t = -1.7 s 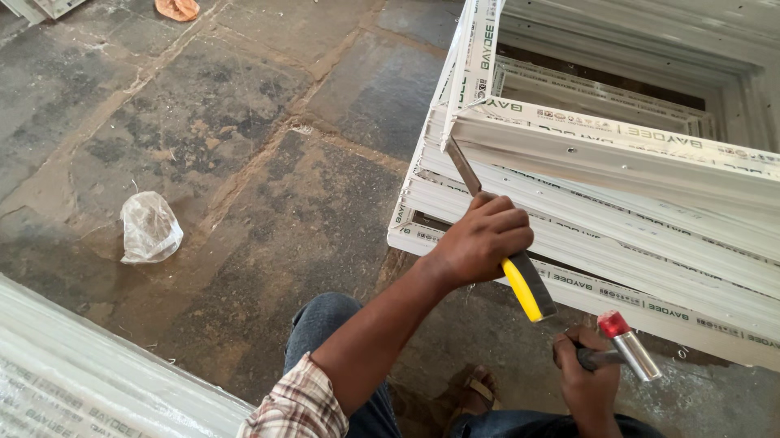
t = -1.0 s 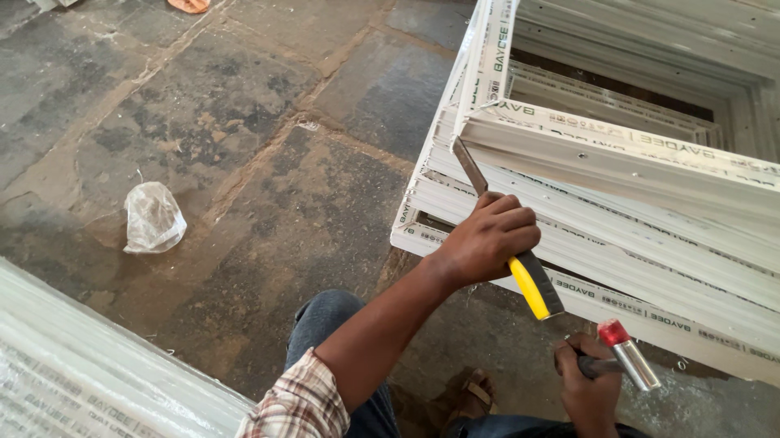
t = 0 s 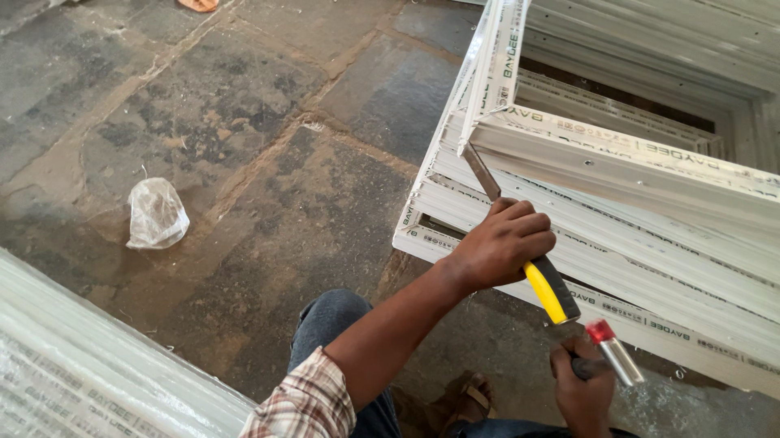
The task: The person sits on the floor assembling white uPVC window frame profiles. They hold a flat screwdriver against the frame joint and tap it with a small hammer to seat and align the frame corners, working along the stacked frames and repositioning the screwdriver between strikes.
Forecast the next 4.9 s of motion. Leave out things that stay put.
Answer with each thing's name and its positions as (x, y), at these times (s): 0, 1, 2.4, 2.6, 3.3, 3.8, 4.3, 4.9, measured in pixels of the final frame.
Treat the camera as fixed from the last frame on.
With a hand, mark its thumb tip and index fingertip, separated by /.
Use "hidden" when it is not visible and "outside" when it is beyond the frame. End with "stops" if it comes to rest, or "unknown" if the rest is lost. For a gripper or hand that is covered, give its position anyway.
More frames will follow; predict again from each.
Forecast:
flat chisel-like screwdriver with yellow and black handle: (519, 236) (532, 227) (521, 234) (518, 235) (522, 227) (524, 225) (525, 225) (521, 214)
small steel hammer with red tip and black grip: (600, 361) (574, 345) (592, 395) (584, 397) (598, 390) (609, 387) (609, 391) (626, 346)
left hand: (542, 261)/(539, 252) (555, 246)/(552, 242) (547, 253)/(537, 248) (546, 251)/(536, 250) (546, 244)/(537, 241) (546, 243)/(539, 239) (545, 244)/(539, 239) (540, 230)/(534, 224)
right hand: (549, 352)/(549, 360) (555, 345)/(562, 348) (549, 353)/(552, 356) (548, 353)/(551, 353) (567, 353)/(566, 351) (571, 345)/(579, 345) (579, 349)/(584, 344) (577, 334)/(576, 342)

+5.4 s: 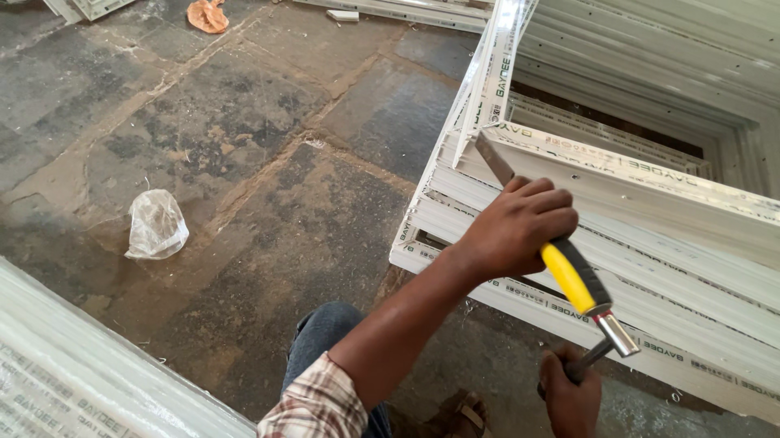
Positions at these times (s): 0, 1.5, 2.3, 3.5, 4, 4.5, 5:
flat chisel-like screwdriver with yellow and black handle: (539, 225) (535, 230) (528, 237) (508, 236) (499, 230) (500, 228) (516, 234)
small steel hammer with red tip and black grip: (597, 352) (600, 362) (606, 383) (618, 433) (618, 410) (570, 390) (569, 378)
left hand: (569, 242)/(560, 232) (568, 247)/(556, 236) (558, 250)/(549, 243) (534, 253)/(526, 246) (523, 246)/(516, 240) (519, 241)/(513, 238) (540, 248)/(534, 244)
right hand: (546, 354)/(547, 367) (548, 362)/(553, 379) (564, 371)/(565, 383) (589, 398)/(583, 410) (557, 376)/(558, 377) (543, 370)/(549, 375) (538, 367)/(542, 367)

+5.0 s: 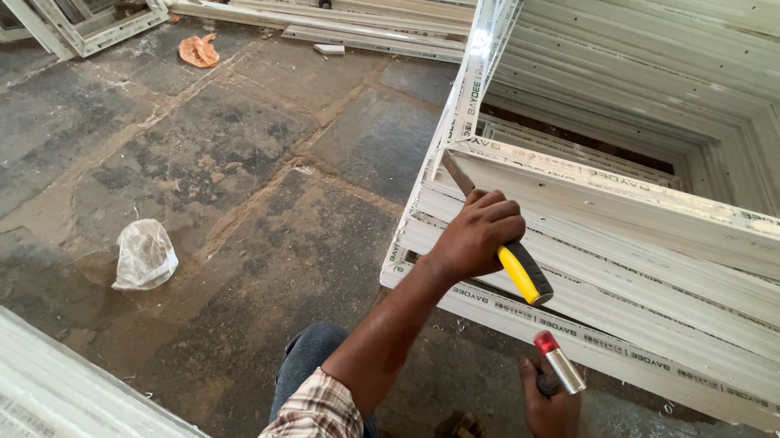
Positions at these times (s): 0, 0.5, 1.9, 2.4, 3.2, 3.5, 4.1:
flat chisel-like screwdriver with yellow and black handle: (494, 229) (494, 225) (489, 217) (458, 196) (399, 156) (415, 174) (415, 197)
small steel hammer with red tip and black grip: (555, 374) (550, 374) (557, 332) (584, 398) (542, 354) (500, 338) (481, 373)
left hand: (517, 241)/(511, 236) (519, 234)/(509, 233) (513, 229)/(506, 227) (483, 207)/(476, 203) (421, 164)/(410, 146) (435, 193)/(432, 169) (432, 208)/(436, 163)
right hand: (525, 364)/(528, 365) (523, 363)/(529, 360) (539, 336)/(541, 349) (563, 359)/(560, 374) (521, 356)/(525, 359) (500, 363)/(505, 360) (492, 403)/(494, 403)

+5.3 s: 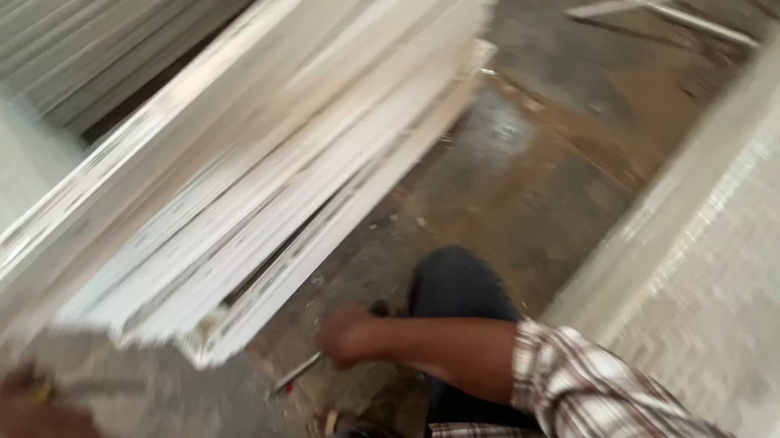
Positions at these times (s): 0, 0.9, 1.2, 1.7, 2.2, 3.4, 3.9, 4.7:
flat chisel-like screwdriver with yellow and black handle: (51, 392) (215, 305) (274, 290) (187, 302) (158, 311) (152, 313) (151, 314) (127, 335)
small steel hammer with red tip and black grip: (319, 356) (339, 343) (349, 343) (340, 350) (337, 357) (337, 358) (337, 358) (296, 314)
left hand: (30, 372)/outside (227, 299)/(228, 281) (300, 295)/(301, 279) (203, 298)/(197, 277) (173, 306)/(161, 288) (165, 306)/(153, 291) (166, 306)/(152, 292) (145, 328)/(128, 320)
right hand: (347, 355)/(345, 351) (353, 345)/(361, 329) (355, 350)/(366, 333) (354, 352)/(361, 334) (350, 361)/(360, 341) (349, 363)/(361, 343) (349, 363)/(364, 344) (314, 329)/(328, 309)

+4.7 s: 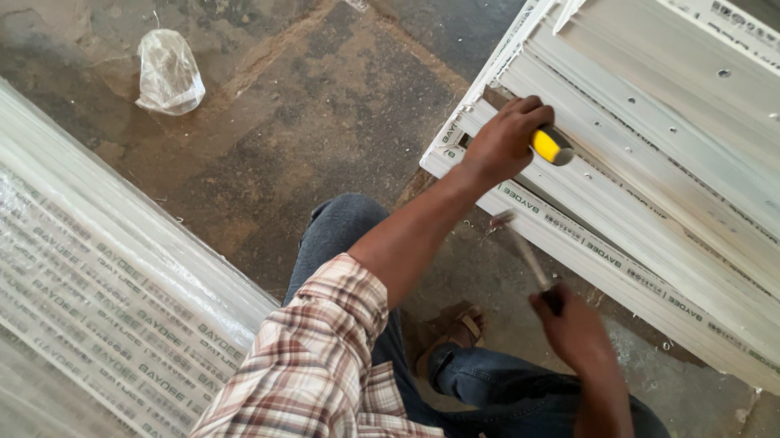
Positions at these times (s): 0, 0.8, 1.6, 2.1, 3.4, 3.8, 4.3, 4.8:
flat chisel-like screwdriver with yellow and black handle: (526, 124) (515, 124) (519, 148) (514, 139) (509, 128) (503, 127) (513, 155) (501, 141)
small steel hammer with red tip and black grip: (537, 270) (593, 227) (641, 241) (631, 240) (647, 348) (554, 214) (609, 262) (614, 258)
left hand: (531, 138)/(548, 126) (517, 140)/(532, 125) (522, 168)/(535, 156) (525, 156)/(536, 144) (514, 146)/(524, 131) (510, 146)/(519, 130) (517, 170)/(528, 164) (510, 159)/(519, 150)
right hand: (531, 295)/(544, 301) (568, 240)/(572, 257) (598, 250)/(601, 271) (591, 249)/(592, 272) (577, 247)/(570, 259) (557, 242)/(563, 259) (580, 244)/(584, 256) (581, 246)/(585, 268)

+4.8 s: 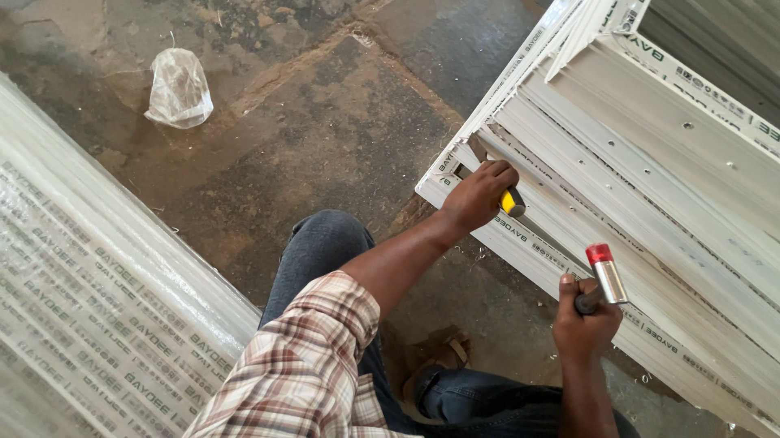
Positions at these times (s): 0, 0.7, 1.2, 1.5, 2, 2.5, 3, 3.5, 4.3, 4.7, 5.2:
flat chisel-like screwdriver with yellow and black handle: (495, 175) (496, 172) (497, 169) (497, 166) (497, 166) (497, 175) (490, 165) (465, 170) (422, 134) (448, 179) (499, 196)
small steel hammer with red tip and black grip: (596, 290) (568, 271) (568, 244) (542, 251) (573, 253) (605, 264) (601, 329) (518, 242) (605, 251) (574, 238) (565, 244)
left hand: (502, 192)/(510, 184) (503, 185)/(512, 178) (498, 183)/(514, 172) (499, 180)/(512, 170) (501, 180)/(515, 170) (504, 188)/(514, 180) (490, 178)/(502, 166) (469, 174)/(483, 161) (441, 124)/(415, 105) (452, 186)/(456, 159) (498, 217)/(522, 202)
right hand: (566, 276)/(569, 298) (542, 275)/(541, 292) (544, 271)/(543, 285) (537, 276)/(540, 288) (548, 278)/(552, 285) (564, 275)/(561, 293) (548, 269)/(542, 283) (527, 276)/(532, 280) (564, 266)/(565, 284) (548, 260)/(553, 283) (541, 268)/(549, 287)

